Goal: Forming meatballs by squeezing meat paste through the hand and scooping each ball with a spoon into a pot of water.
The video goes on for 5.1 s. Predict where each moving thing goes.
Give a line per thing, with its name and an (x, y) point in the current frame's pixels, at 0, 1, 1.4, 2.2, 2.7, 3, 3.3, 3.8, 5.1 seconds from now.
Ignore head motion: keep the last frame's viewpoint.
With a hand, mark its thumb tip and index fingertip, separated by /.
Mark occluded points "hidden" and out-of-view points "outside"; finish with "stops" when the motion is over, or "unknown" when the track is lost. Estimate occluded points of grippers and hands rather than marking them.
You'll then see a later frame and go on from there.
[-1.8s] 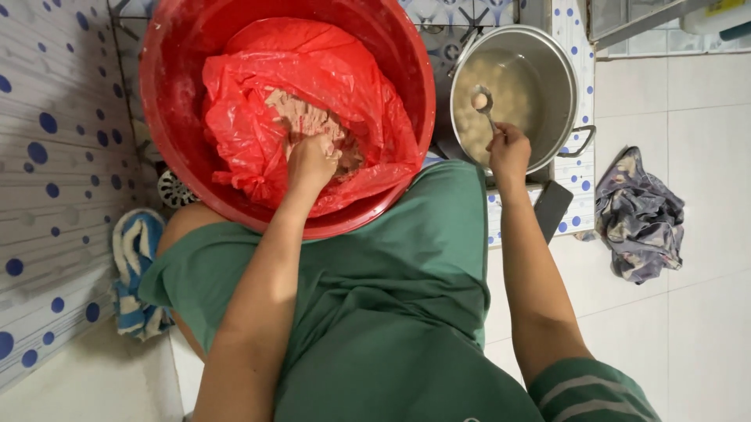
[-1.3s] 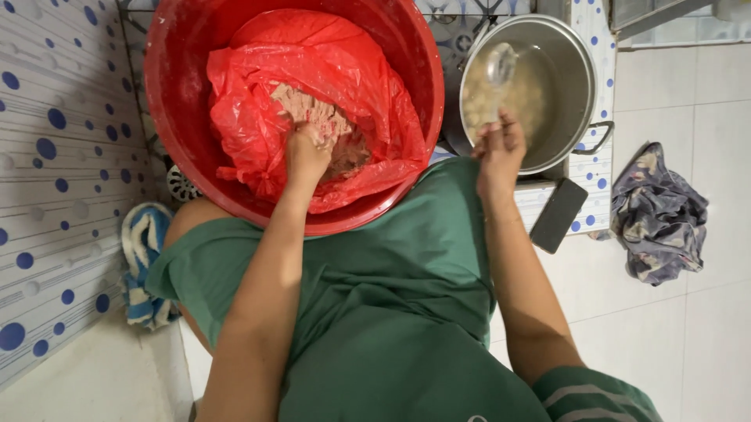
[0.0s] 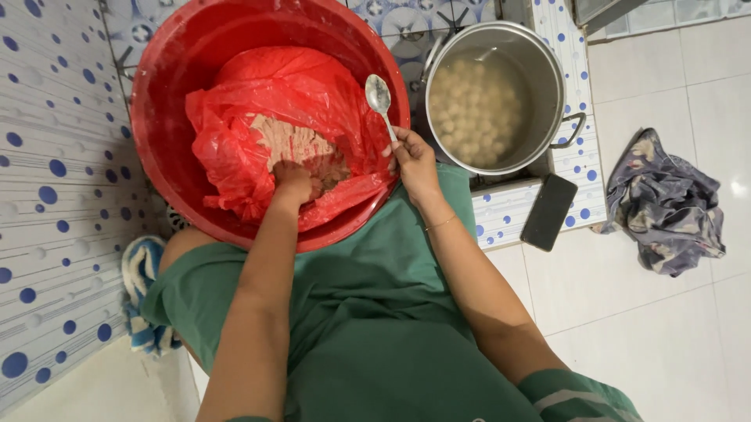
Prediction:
pinkish meat paste: (298, 150) (300, 157) (289, 161) (294, 166) (291, 170) (290, 170) (294, 170) (294, 171) (289, 173)
left hand: (306, 183)/(306, 182) (310, 145)/(299, 139) (314, 146)/(296, 154) (329, 166)/(317, 157) (319, 153)/(310, 161) (331, 164)/(320, 152) (330, 167)/(316, 166) (306, 143)/(308, 158) (325, 160)/(314, 149)

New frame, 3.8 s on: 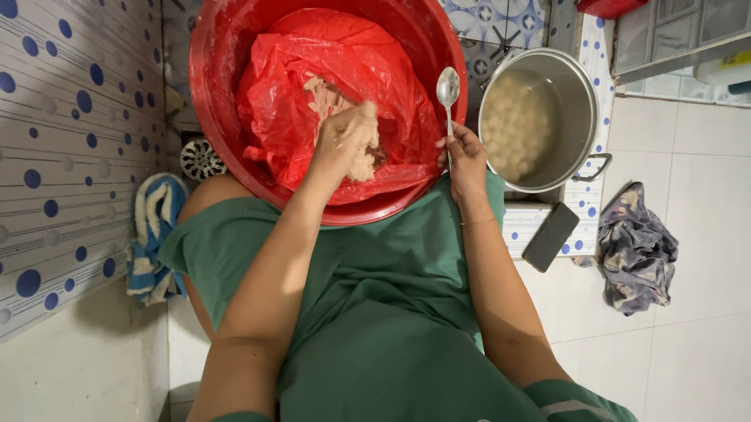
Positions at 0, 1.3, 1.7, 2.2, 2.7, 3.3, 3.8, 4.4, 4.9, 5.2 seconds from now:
metal spoon: (448, 113) (449, 112) (448, 113) (449, 112) (418, 118) (384, 131) (386, 146) (514, 132) (524, 109) (476, 113)
meatball: hidden (360, 125) (361, 127) (361, 126) (362, 125) (360, 123) (371, 135) (508, 118) hidden hidden
pinkish meat paste: (356, 138) (352, 139) (354, 140) (352, 137) (351, 135) (344, 130) (341, 114) (347, 116) (344, 116) (343, 121)
left hand: (377, 113)/(373, 129) (395, 135)/(384, 122) (388, 142)/(376, 134) (376, 111)/(373, 135) (394, 142)/(381, 128) (389, 133)/(363, 145) (374, 140)/(370, 138) (377, 137)/(363, 132) (364, 146)/(351, 140) (353, 163)/(337, 137)
right hand: (451, 136)/(449, 122) (451, 136)/(449, 122) (450, 136)/(448, 123) (451, 137)/(450, 122) (438, 150)/(432, 136) (406, 156)/(396, 144) (409, 168)/(400, 162) (523, 152)/(517, 147) (526, 135)/(522, 124) (483, 147)/(480, 128)

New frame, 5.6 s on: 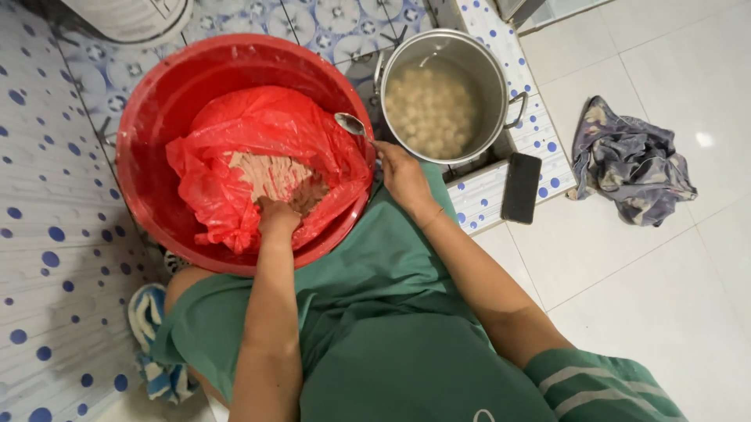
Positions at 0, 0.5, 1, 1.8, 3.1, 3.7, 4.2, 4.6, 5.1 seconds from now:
metal spoon: (364, 135) (374, 130) (364, 133) (362, 133) (357, 132) (357, 133) (356, 133) (359, 130) (303, 180)
pinkish meat paste: (278, 179) (282, 178) (266, 188) (273, 190) (268, 192) (259, 193) (269, 193) (259, 198) (265, 195)
left hand: (296, 213)/(276, 206) (277, 164)/(286, 178) (277, 171)/(262, 177) (282, 177)/(282, 174) (294, 188)/(282, 179) (271, 173)/(273, 184) (288, 186)/(281, 185) (288, 179)/(272, 193) (299, 185)/(285, 175)
right hand: (383, 156)/(371, 141) (390, 152)/(380, 140) (383, 156)/(374, 144) (381, 154)/(371, 144) (376, 152)/(366, 143) (375, 152)/(365, 143) (374, 152)/(365, 143) (380, 150)/(369, 142) (335, 199)/(319, 187)

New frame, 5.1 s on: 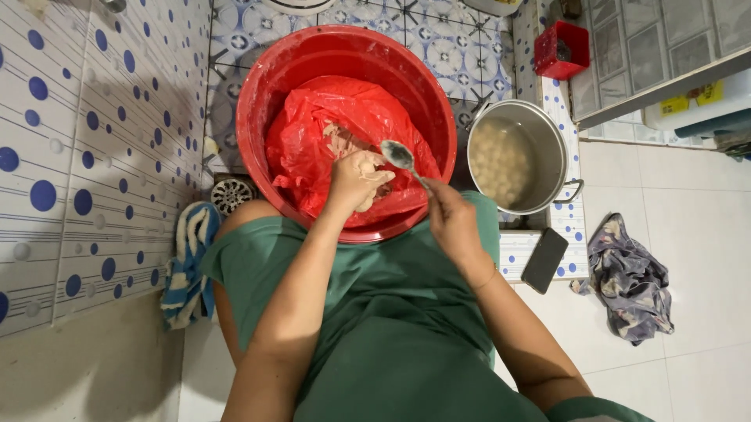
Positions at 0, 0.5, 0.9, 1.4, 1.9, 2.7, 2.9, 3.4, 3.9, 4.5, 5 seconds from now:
metal spoon: (411, 169) (400, 168) (390, 177) (385, 193) (492, 178) (491, 170) (443, 187) (395, 217) (411, 216) (471, 167) (467, 165)
meatball: (366, 165) (367, 166) (366, 168) (372, 182) (486, 168) hidden hidden hidden hidden hidden hidden
pinkish meat paste: (357, 173) (361, 176) (357, 171) (351, 155) (354, 159) (362, 165) stops
left hand: (390, 176)/(381, 164) (387, 171)/(376, 178) (379, 178)/(372, 176) (374, 192)/(363, 181) (366, 187)/(360, 186) (376, 172)/(363, 177) (378, 163)/(361, 168) (393, 185)/(395, 178) (379, 173)/(376, 172) (367, 175)/(354, 169) (354, 155)/(366, 173)
right hand: (430, 195)/(421, 180) (421, 194)/(412, 179) (409, 202)/(399, 186) (406, 209)/(397, 204) (502, 197)/(497, 193) (503, 192)/(496, 188) (460, 203)/(454, 197) (410, 225)/(403, 223) (435, 224)/(424, 221) (472, 187)/(467, 174) (466, 184)/(464, 170)

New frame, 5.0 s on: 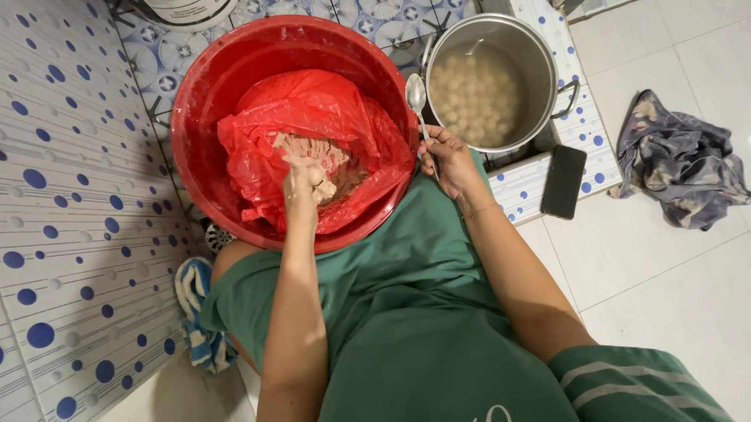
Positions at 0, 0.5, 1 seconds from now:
left hand: (296, 159)/(318, 171) (334, 168)/(325, 163) (333, 164)/(315, 171)

